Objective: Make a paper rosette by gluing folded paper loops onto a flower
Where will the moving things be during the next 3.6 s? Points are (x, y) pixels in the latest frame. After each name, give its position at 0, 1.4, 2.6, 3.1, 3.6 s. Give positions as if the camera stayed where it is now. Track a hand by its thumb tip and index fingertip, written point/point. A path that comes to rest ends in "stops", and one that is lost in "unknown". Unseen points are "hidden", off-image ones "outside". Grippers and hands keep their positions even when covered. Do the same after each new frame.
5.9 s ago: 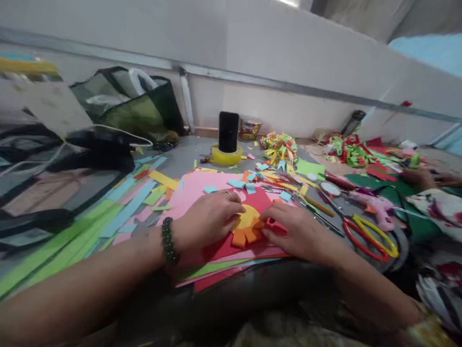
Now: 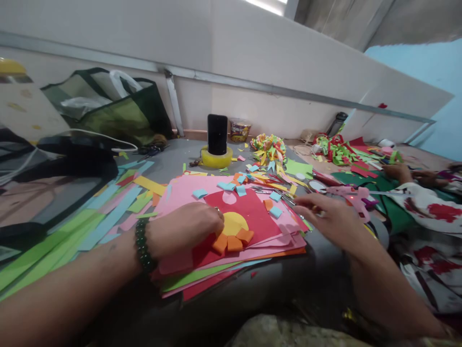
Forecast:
folded orange paper loop: (269, 204) (241, 206) (245, 228) stops
left hand: (212, 227)/(212, 243) (232, 210)/(235, 216) (214, 230)/(224, 245) stops
right hand: (293, 206)/(290, 205) (243, 214)/(245, 213) (248, 227)/(245, 231) (248, 227)/(245, 237) (248, 226)/(249, 237)

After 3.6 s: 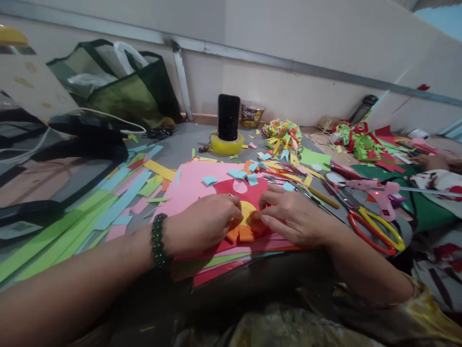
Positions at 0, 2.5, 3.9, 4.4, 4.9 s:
pink hot glue gun: (380, 191) (391, 190) (289, 207) (289, 208) (291, 203)
right hand: (261, 217)/(261, 228) (375, 193)/(376, 208) (277, 218)/(305, 233) (276, 219)/(312, 232) (278, 217)/(306, 231)

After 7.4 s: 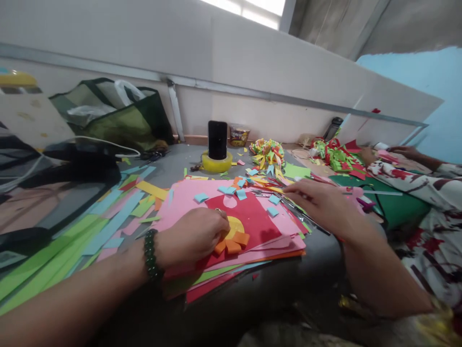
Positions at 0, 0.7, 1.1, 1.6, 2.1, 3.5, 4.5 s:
folded orange paper loop: (237, 182) (249, 164) (242, 201) (240, 223) (241, 226) (243, 227) hidden
right hand: (285, 191)/(279, 195) (255, 167)/(245, 163) (247, 203)/(243, 200) (245, 225)/(240, 228) (245, 228)/(237, 233) (260, 215)/(244, 225) (243, 226)/(234, 235)

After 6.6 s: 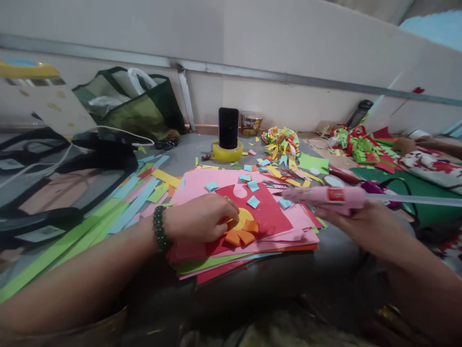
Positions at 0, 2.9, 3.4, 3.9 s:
pink hot glue gun: (341, 199) (385, 182) (376, 189) (379, 194)
right hand: (309, 205)/(319, 216) (359, 183)/(378, 199) (356, 199)/(377, 207) (290, 195)/(282, 198)

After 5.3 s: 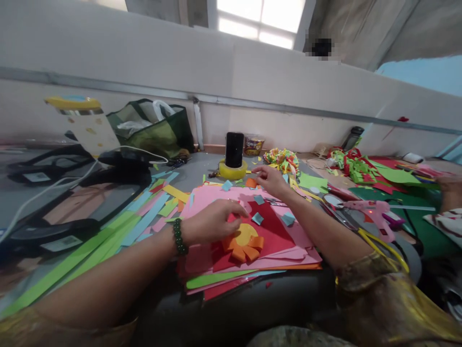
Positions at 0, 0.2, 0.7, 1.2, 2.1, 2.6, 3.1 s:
folded orange paper loop: (250, 182) (250, 182) (248, 193) (249, 221) (252, 228) stops
left hand: (236, 219)/(247, 221) (239, 195)/(239, 190) (247, 203)/(242, 207) (242, 229)/(243, 231) (233, 233)/(229, 247) (230, 236)/(237, 245) (232, 240)/(241, 247)
right hand: (253, 178)/(249, 174) (250, 178)/(248, 174) (248, 198)/(249, 190) (252, 222)/(250, 218) (256, 228)/(251, 228) (255, 228)/(249, 233) (254, 228)/(246, 232)

